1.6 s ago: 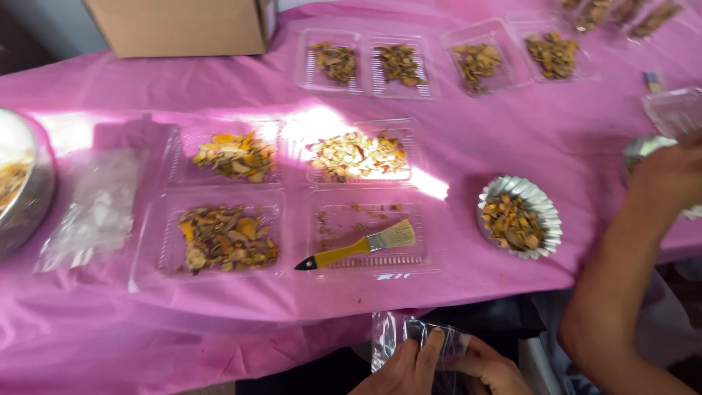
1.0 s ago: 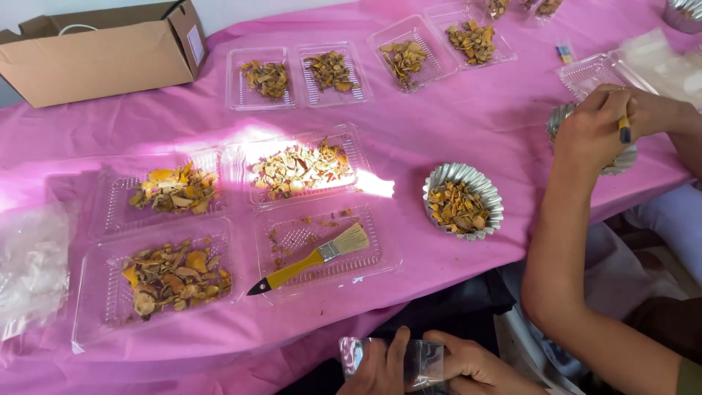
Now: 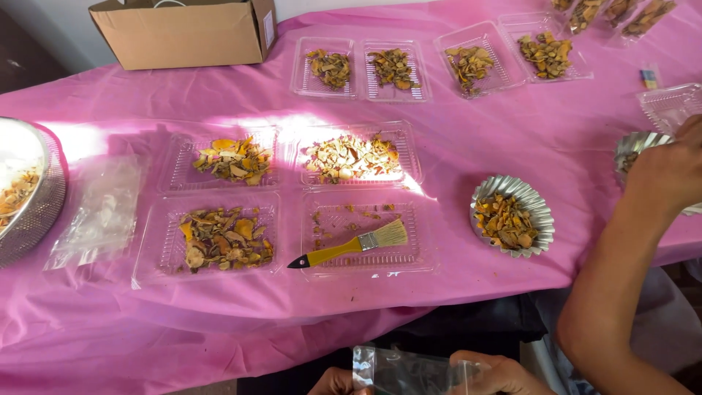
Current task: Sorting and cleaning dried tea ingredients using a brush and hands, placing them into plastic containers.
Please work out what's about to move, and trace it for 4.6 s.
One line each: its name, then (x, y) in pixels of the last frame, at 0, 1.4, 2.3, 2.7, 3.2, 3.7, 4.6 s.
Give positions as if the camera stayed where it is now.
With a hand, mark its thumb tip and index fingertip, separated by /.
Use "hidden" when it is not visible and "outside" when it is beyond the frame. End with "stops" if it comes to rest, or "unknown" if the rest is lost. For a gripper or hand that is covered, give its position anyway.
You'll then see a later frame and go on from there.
small clear plastic bag: (415, 373) outside (311, 318) (350, 177) (430, 175) (518, 184) (515, 172)
left hand: (367, 385)/(355, 394) outside/(294, 364) (319, 360)/(313, 285) (352, 220)/(337, 140) (421, 218)/(417, 160) (511, 220)/(494, 165) (507, 210)/(482, 163)
right hand: (680, 153)/outside (317, 80)/(270, 42) (551, 235)/(545, 219) (514, 244)/(515, 214) (506, 235)/(501, 208) (532, 227)/(541, 227) (573, 194)/(550, 182)

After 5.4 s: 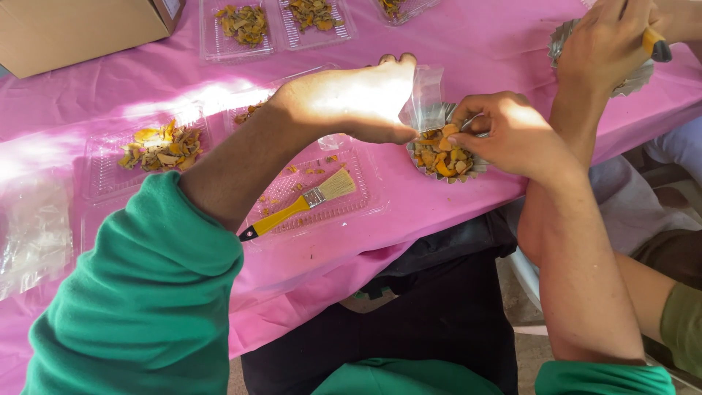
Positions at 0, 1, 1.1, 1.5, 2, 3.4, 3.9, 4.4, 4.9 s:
small clear plastic bag: (423, 101) (435, 102) (430, 97) (433, 99) (427, 105) (442, 105) (431, 96) (433, 104) (428, 109)
round yellow dried slice: hidden hidden hidden hidden hidden (468, 84) (452, 90) hidden hidden
left hand: (411, 136)/(393, 96) (432, 144)/(411, 100) (425, 140)/(411, 94) (450, 144)/(409, 93) (411, 141)/(400, 101) (432, 136)/(413, 108) (442, 133)/(406, 91) (431, 137)/(403, 96) (420, 144)/(400, 110)
right hand: (451, 139)/(455, 133) (441, 111)/(425, 92) (461, 97)/(444, 82) (475, 98)/(466, 106) (438, 168)/(449, 141) (448, 99)/(456, 104) (469, 90)/(460, 87) (451, 169)/(440, 127) (459, 149)/(457, 142)

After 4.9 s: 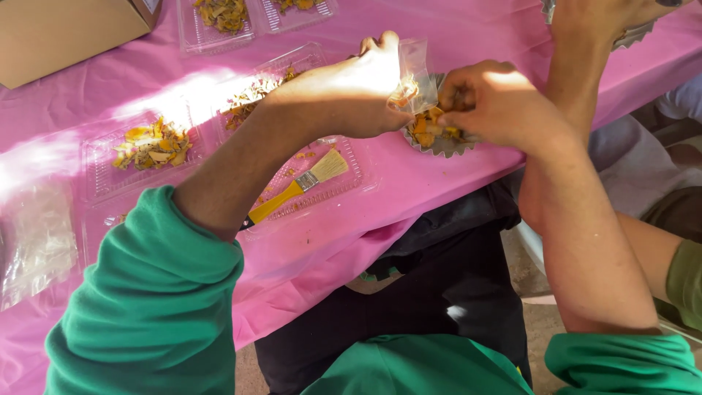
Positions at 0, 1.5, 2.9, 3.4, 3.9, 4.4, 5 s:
small clear plastic bag: (410, 79) (413, 87) (422, 88) (418, 82) (418, 76) (413, 77) (407, 81)
orange dried slice: hidden hidden hidden (459, 58) (437, 51) (428, 74) (422, 82)
left hand: (405, 117)/(381, 83) (371, 103)/(379, 120) (404, 115)/(390, 87) (404, 113)/(410, 117) (421, 107)/(397, 69) (396, 112)/(387, 71) (402, 119)/(384, 80)
right hand: (448, 120)/(447, 113) (440, 120)/(417, 115) (434, 136)/(442, 131) (461, 57)/(460, 57) (434, 60)/(428, 61) (446, 120)/(440, 104) (443, 88)/(445, 79)

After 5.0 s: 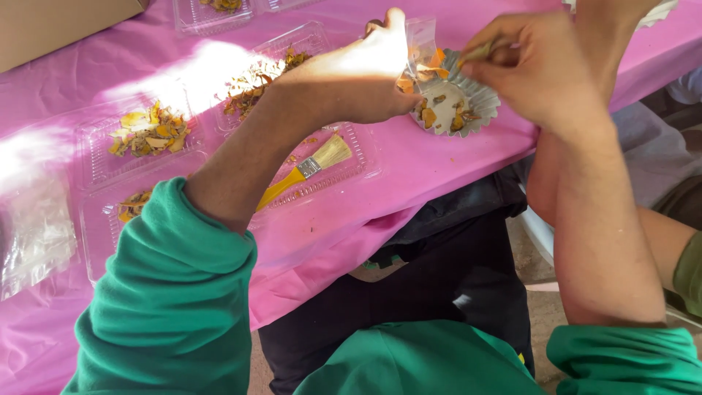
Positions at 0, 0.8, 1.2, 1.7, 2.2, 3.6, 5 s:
small clear plastic bag: (420, 57) (401, 22) (377, 10) (390, 28) (371, 67) outside (416, 29)
left hand: (415, 98)/(395, 57) (431, 63)/(378, 24) (393, 40)/(346, 11) outside/(361, 16) outside/(356, 22) (497, 75)/outside (392, 67)/(388, 21)
right hand: (457, 66)/(459, 57) outside/(398, 20) (380, 34)/outside (405, 19)/outside (387, 72)/(358, 75) (423, 21)/(439, 27) (436, 106)/(418, 121)

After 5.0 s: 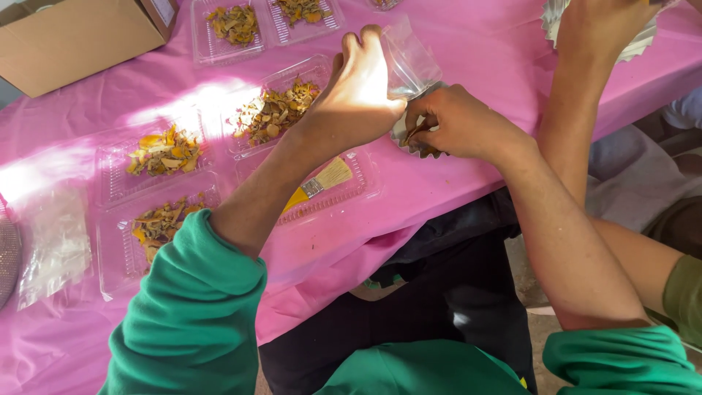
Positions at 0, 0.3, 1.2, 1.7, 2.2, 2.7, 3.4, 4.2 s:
small clear plastic bag: (408, 66) (409, 67) (406, 64) (403, 65) (403, 63) (390, 59) (400, 72) (403, 70)
left hand: (387, 98)/(384, 58) (394, 102)/(383, 68) (398, 99)/(385, 64) (395, 98)/(382, 63) (389, 100)/(379, 61) (365, 104)/(366, 64) (379, 106)/(376, 74) (387, 105)/(377, 70)
right hand: (428, 132)/(412, 146) (430, 116)/(433, 116) (413, 141)/(418, 143) (428, 134)/(424, 136) (448, 82)/(447, 74) (463, 23)/(437, 13) (443, 144)/(424, 147) (455, 95)/(445, 96)

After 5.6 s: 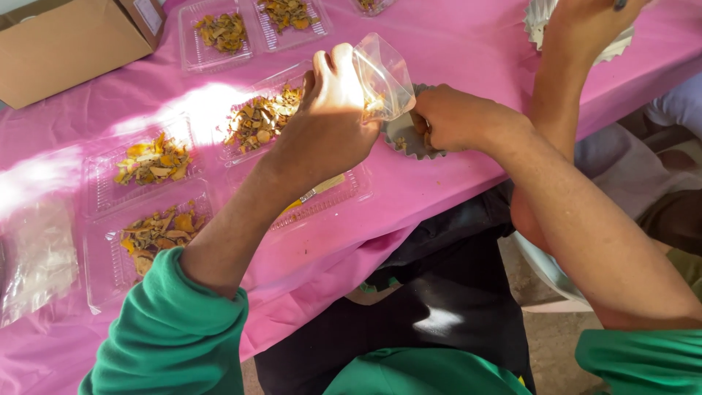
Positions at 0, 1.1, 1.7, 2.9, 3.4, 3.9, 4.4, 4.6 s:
small clear plastic bag: (381, 81) (388, 76) (386, 74) (374, 68) (391, 257) (396, 279) (386, 299) (387, 311)
left hand: (354, 110)/(351, 102) (376, 109)/(363, 75) (374, 107)/(362, 77) (404, 110)/(342, 72) (389, 293)/(380, 258) (380, 269)/(382, 274) (377, 304)/(369, 312) (376, 317)/(357, 330)
right hand: (442, 138)/(431, 140) (435, 122)/(437, 132) (416, 136)/(408, 145) (386, 75)/(380, 53) (443, 248)/(426, 268) (404, 250)/(401, 246) (390, 279)/(401, 285) (381, 296)/(397, 304)

